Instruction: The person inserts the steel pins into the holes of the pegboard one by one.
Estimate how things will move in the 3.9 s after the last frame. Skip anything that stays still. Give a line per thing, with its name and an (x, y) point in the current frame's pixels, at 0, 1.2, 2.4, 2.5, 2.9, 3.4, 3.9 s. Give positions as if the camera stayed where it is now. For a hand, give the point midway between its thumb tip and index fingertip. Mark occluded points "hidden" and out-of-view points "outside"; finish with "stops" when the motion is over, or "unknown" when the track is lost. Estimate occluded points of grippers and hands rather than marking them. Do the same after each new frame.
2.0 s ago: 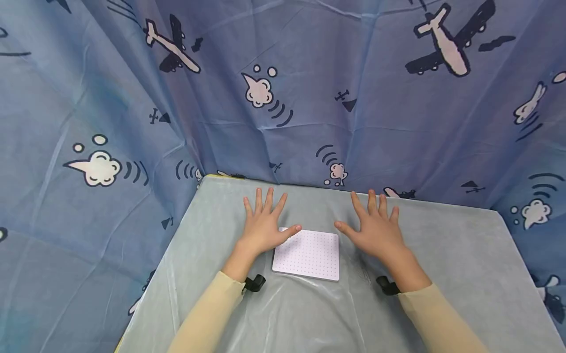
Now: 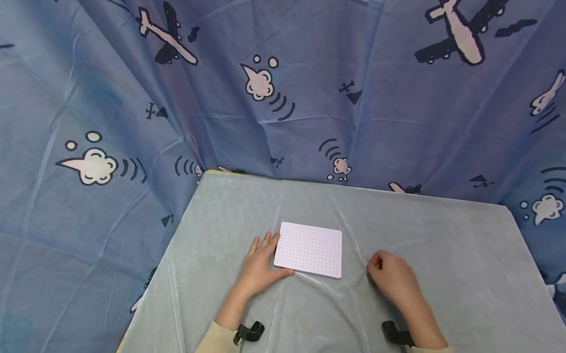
steel pin: (369, 264) (327, 246) stops
right hand: (380, 265) (338, 243) (346, 248) (356, 251) (376, 269) stops

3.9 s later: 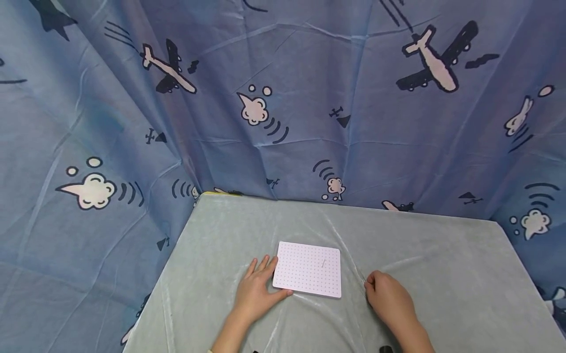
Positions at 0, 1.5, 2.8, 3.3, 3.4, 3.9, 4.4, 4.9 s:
steel pin: (366, 282) (328, 265) stops
right hand: (377, 285) (338, 265) (341, 267) (376, 279) (377, 283) stops

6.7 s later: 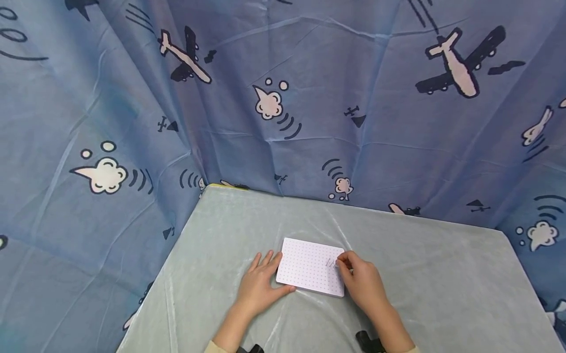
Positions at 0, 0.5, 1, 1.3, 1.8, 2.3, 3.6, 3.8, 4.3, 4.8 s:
steel pin: hidden hidden hidden hidden hidden hidden hidden (370, 284) (370, 279) (368, 271)
right hand: (347, 261) (346, 262) (345, 263) (347, 263) (371, 257) (381, 273) (383, 289) (383, 288) (386, 279) (383, 270)

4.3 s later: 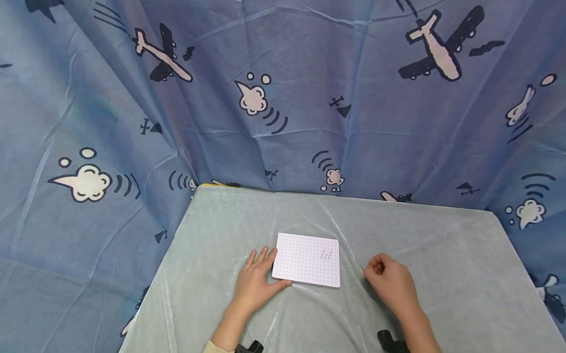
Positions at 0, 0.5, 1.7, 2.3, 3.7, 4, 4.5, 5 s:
steel pin: (364, 269) (362, 261) (320, 258) stops
right hand: (380, 268) (376, 259) (332, 258) (330, 257) (346, 263) (357, 263) (373, 270) (372, 274)

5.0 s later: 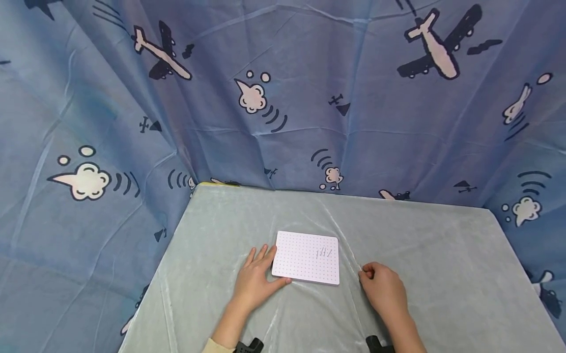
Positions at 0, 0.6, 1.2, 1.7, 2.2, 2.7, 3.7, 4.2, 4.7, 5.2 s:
steel pin: hidden hidden (365, 270) (361, 265) (345, 255) (330, 254) (323, 253) stops
right hand: (371, 271) (373, 275) (377, 272) (375, 266) (356, 257) (341, 254) (335, 254) (332, 254) (333, 255) (337, 257)

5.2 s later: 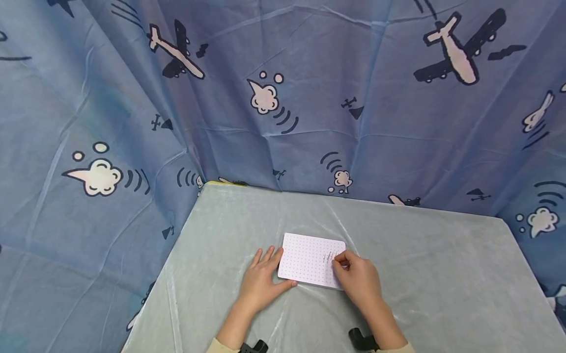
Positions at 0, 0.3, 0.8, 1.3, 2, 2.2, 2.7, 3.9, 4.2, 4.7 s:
steel pin: hidden hidden hidden hidden hidden (367, 274) (367, 266) (335, 256) stops
right hand: (345, 262) (359, 263) (376, 270) (377, 276) (380, 279) (381, 276) (379, 269) (346, 258) stops

